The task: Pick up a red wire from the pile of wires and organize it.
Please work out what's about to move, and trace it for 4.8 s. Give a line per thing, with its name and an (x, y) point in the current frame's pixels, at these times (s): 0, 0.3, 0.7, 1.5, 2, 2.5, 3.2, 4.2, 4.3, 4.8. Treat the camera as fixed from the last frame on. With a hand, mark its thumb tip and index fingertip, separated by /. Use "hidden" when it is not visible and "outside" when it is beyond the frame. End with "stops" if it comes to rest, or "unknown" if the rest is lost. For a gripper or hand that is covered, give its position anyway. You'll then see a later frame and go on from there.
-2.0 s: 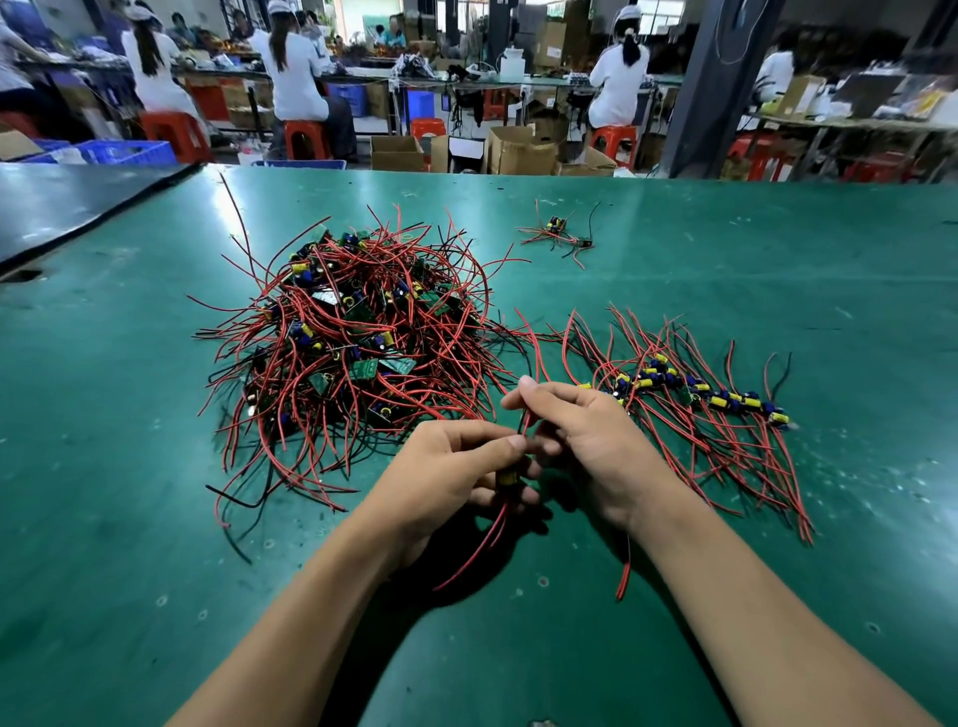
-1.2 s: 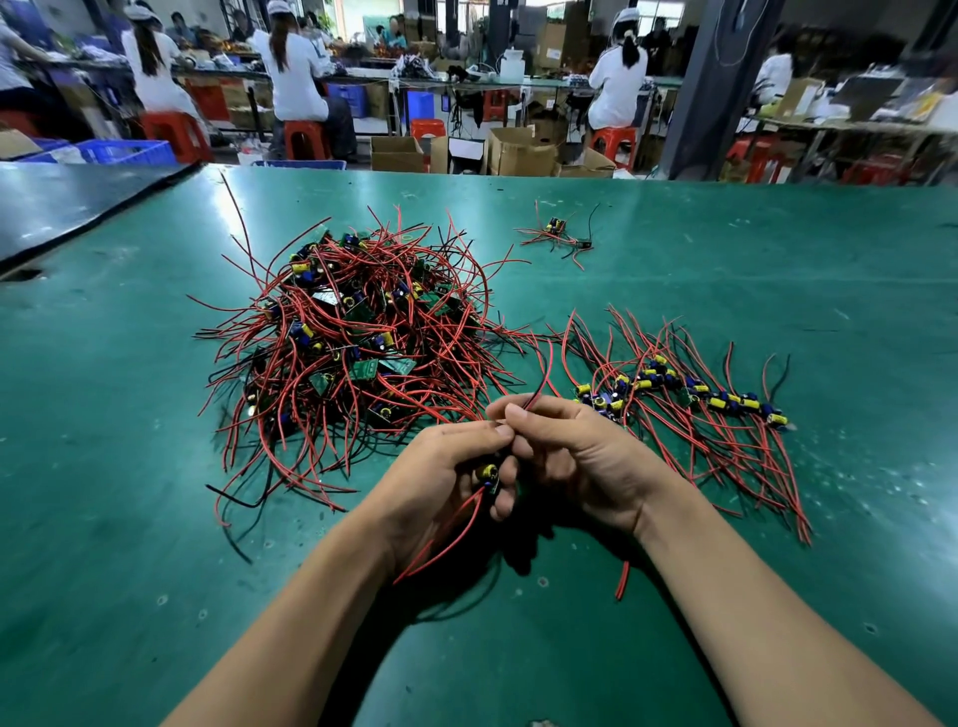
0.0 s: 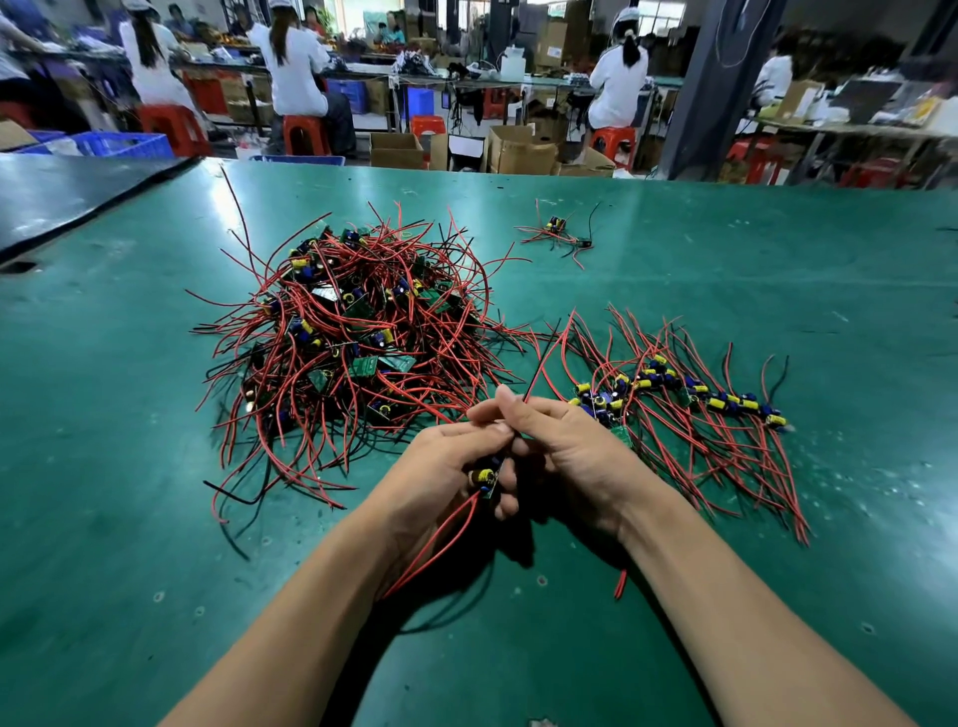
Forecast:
small circuit board with red wires: (484, 477) (481, 472) (479, 479) (516, 449) (495, 395) (516, 388) (526, 463) (516, 488) (520, 500) (507, 473)
left hand: (512, 426)/(523, 452) (510, 424)/(517, 453) (514, 436)/(515, 465) (482, 388)/(520, 418) (485, 389)/(495, 371) (499, 398)/(521, 410) (520, 450)/(542, 434) (529, 466)/(543, 476) (534, 473)/(547, 485) (516, 449)/(537, 463)
right hand: (490, 393)/(465, 420) (518, 364)/(495, 398) (566, 349)/(548, 375) (532, 374)/(520, 406) (479, 420)/(498, 444) (541, 366)/(568, 416) (501, 394)/(475, 416) (528, 384)/(508, 420) (547, 377)/(524, 416) (497, 413)/(487, 458)

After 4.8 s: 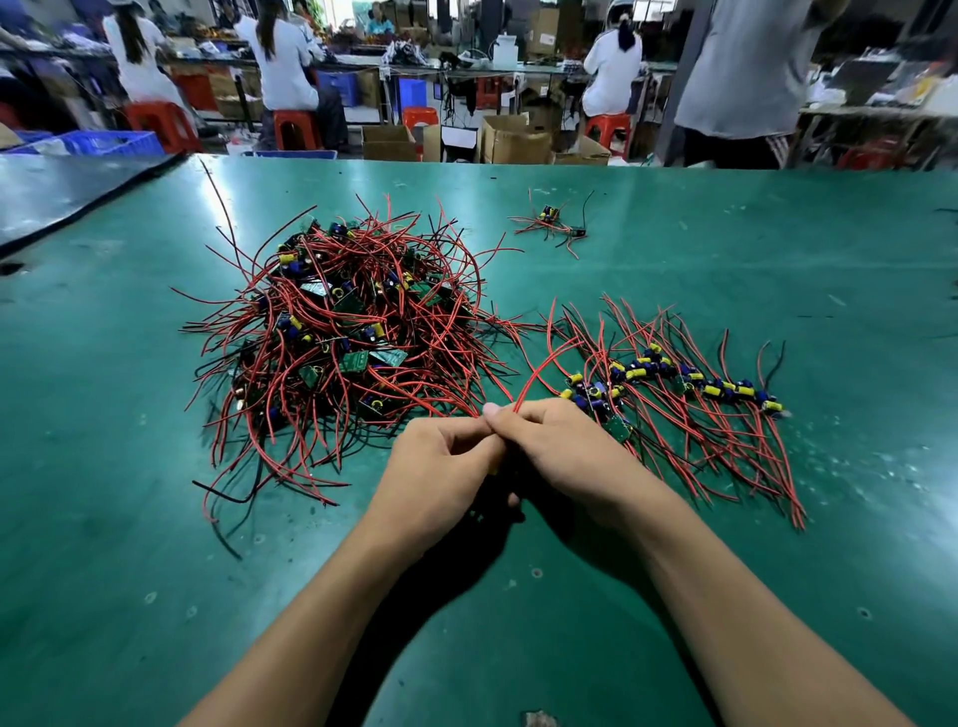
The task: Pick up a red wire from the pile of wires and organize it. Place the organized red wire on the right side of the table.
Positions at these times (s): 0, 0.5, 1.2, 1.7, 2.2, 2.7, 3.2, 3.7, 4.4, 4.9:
small circuit board with red wires: (497, 465) (499, 479) (486, 482) (484, 488) (479, 446) (492, 413) (563, 417) (639, 422) stops
small circuit board with red wires: (353, 361) (353, 361) (353, 361) (353, 361) (353, 361) (353, 361) (353, 361) (353, 361) (469, 387) (503, 376)
left hand: (504, 440)/(525, 454) (511, 455)/(515, 477) (502, 448)/(513, 451) (512, 459)/(524, 464) (450, 373)/(496, 401) (413, 350)/(481, 362) (439, 390)/(445, 419) (399, 376)/(413, 395) (473, 405)/(470, 430) (458, 388)/(468, 399)
right hand: (485, 404)/(476, 450) (548, 364)/(526, 387) (524, 360)/(503, 404) (553, 350)/(563, 395) (565, 323)/(519, 375) (476, 418)/(491, 388) (503, 401)/(503, 384) (510, 405)/(519, 383) (498, 397)/(485, 383) (512, 366)/(511, 407)

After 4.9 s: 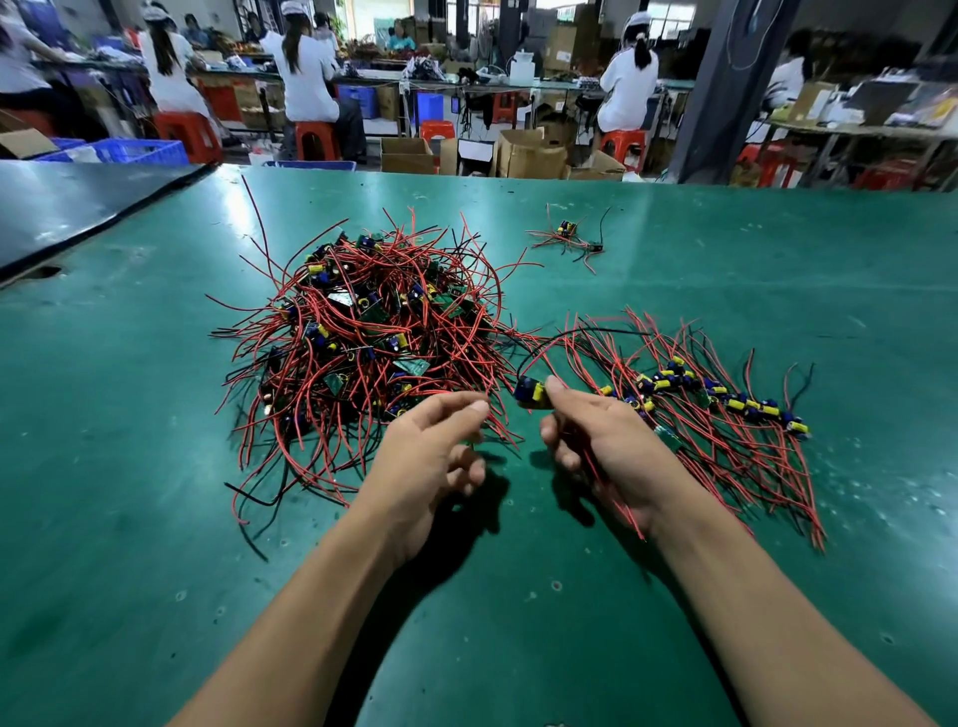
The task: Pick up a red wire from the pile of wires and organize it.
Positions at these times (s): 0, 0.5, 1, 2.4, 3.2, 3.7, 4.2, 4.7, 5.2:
small circuit board with red wires: (530, 391) (494, 420) (512, 457) (515, 488) (505, 486) (508, 493) (499, 483) (507, 494) (504, 498)
left hand: (485, 402)/(494, 412) (485, 405)/(493, 403) (510, 433)/(524, 439) (526, 455)/(536, 478) (518, 435)/(533, 456) (531, 448)/(534, 470) (520, 437)/(526, 466) (533, 448)/(532, 478) (534, 456)/(531, 486)
right hand: (538, 382)/(537, 422) (499, 409)/(493, 426) (500, 404)/(503, 413) (527, 384)/(493, 439) (514, 394)/(487, 431) (587, 363)/(547, 382) (522, 392)/(492, 427) (601, 358)/(555, 376) (602, 363)/(606, 393)

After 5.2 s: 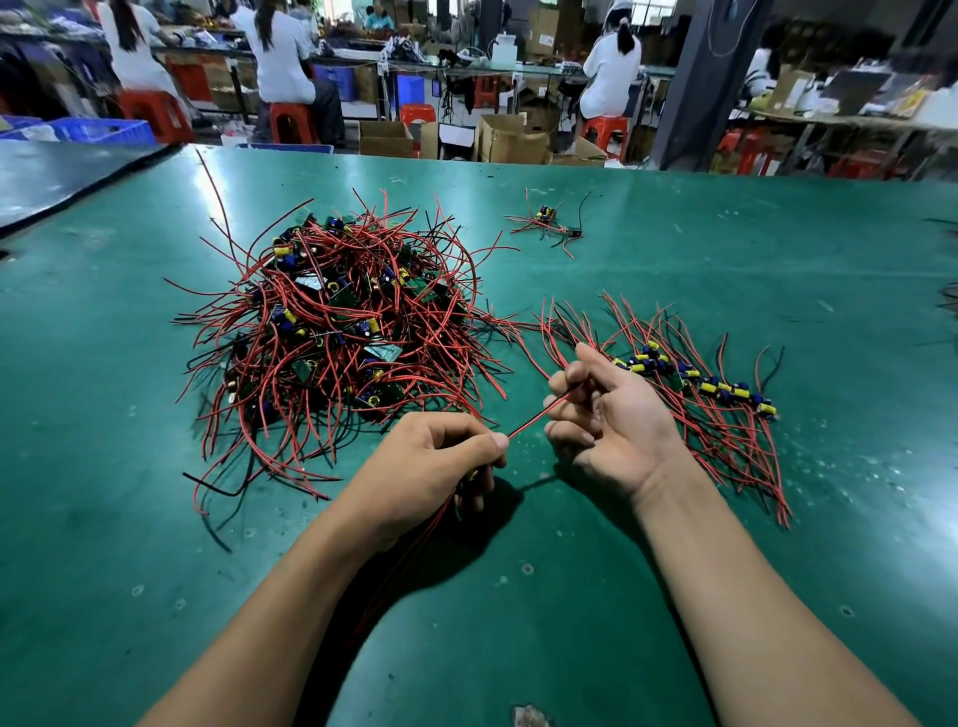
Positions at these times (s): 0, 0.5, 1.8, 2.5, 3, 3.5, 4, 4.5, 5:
small circuit board with red wires: (470, 480) (472, 464) (483, 431) (477, 463) (484, 473) (477, 470) (487, 484) (477, 479) (476, 478)
left hand: (502, 437)/(499, 468) (493, 413)/(506, 438) (487, 395)/(496, 419) (489, 433)/(509, 438) (500, 436)/(510, 450) (493, 428)/(503, 445) (507, 444)/(511, 460) (494, 438)/(503, 455) (496, 435)/(504, 452)
right hand: (573, 345)/(574, 373) (552, 337)/(515, 361) (481, 385)/(506, 422) (478, 374)/(463, 429) (538, 338)/(493, 377) (497, 368)/(473, 400) (564, 344)/(528, 352) (512, 362)/(493, 392) (568, 322)/(536, 360)

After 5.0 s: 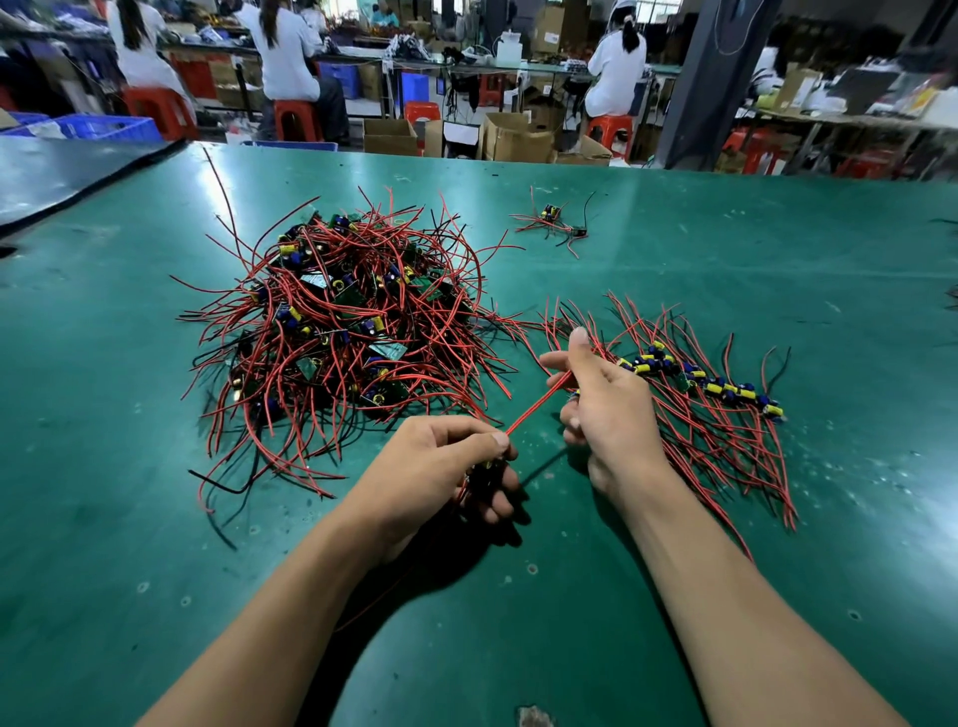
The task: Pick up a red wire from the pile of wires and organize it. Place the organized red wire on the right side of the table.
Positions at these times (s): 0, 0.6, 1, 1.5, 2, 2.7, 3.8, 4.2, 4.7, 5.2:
small circuit board with red wires: (484, 478) (490, 405) hidden hidden hidden hidden hidden (576, 393) hidden hidden
small circuit board with red wires: hidden hidden (378, 369) (378, 369) (403, 368) (494, 428) (494, 452) (486, 457) (475, 458) (476, 463)
left hand: (504, 435)/(512, 453) (432, 354)/(488, 372) (429, 398)/(414, 396) (407, 393)/(388, 357) (441, 357)/(433, 362) (492, 445)/(494, 411) (507, 418)/(522, 418) (498, 420)/(520, 419) (497, 417)/(511, 424) (493, 414)/(507, 430)
right hand: (576, 323)/(543, 361) (473, 417)/(482, 390) (510, 389)/(513, 373) (518, 402)/(524, 394) (540, 403)/(529, 402) (491, 389)/(487, 402) (492, 393)/(479, 390) (478, 393)/(452, 401) (509, 356)/(487, 368) (481, 383)/(463, 410)

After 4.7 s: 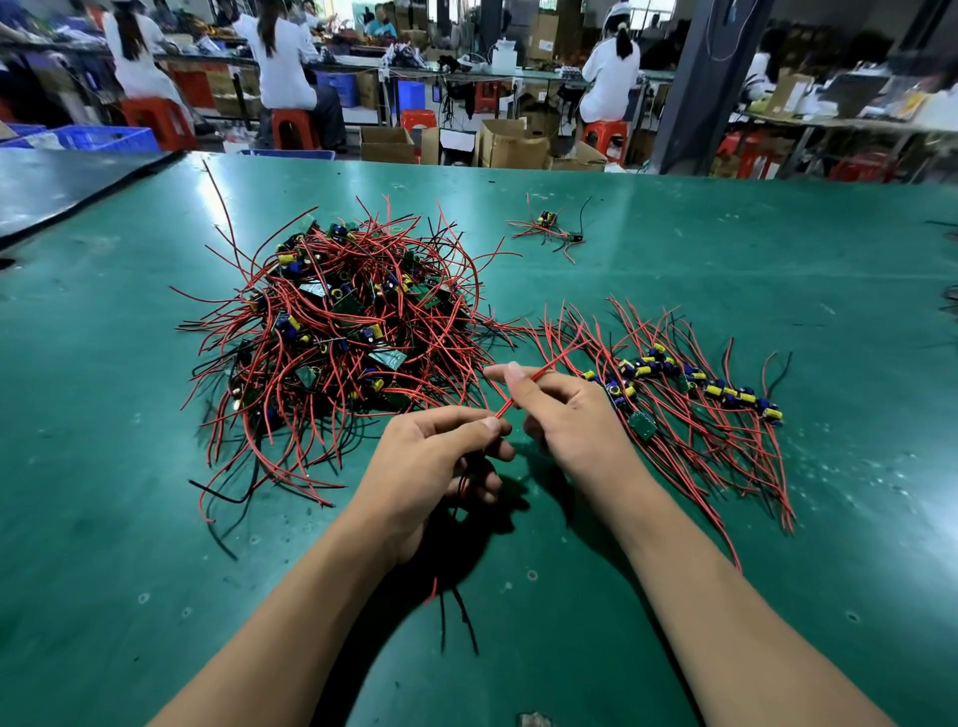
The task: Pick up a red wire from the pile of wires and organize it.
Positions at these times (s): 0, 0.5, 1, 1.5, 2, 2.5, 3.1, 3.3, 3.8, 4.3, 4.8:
small circuit board with red wires: (476, 468) (477, 472) (479, 476) (475, 475) (479, 480) (480, 484) (466, 468) (472, 474) (480, 479) (473, 410) (481, 379)
left hand: (497, 426)/(511, 432) (493, 423)/(507, 438) (502, 430)/(508, 452) (496, 429)/(508, 443) (506, 439)/(514, 462) (507, 444)/(514, 462) (489, 424)/(502, 440) (498, 433)/(508, 451) (505, 438)/(514, 458) (460, 387)/(466, 388) (458, 398)/(459, 371)
right hand: (509, 364)/(487, 376) (481, 392)/(463, 419) (533, 353)/(518, 383) (488, 390)/(477, 420) (547, 348)/(533, 382) (589, 343)/(565, 387) (492, 407)/(481, 421) (520, 389)/(512, 400) (554, 364)/(555, 381) (502, 404)/(502, 426) (506, 366)/(501, 406)

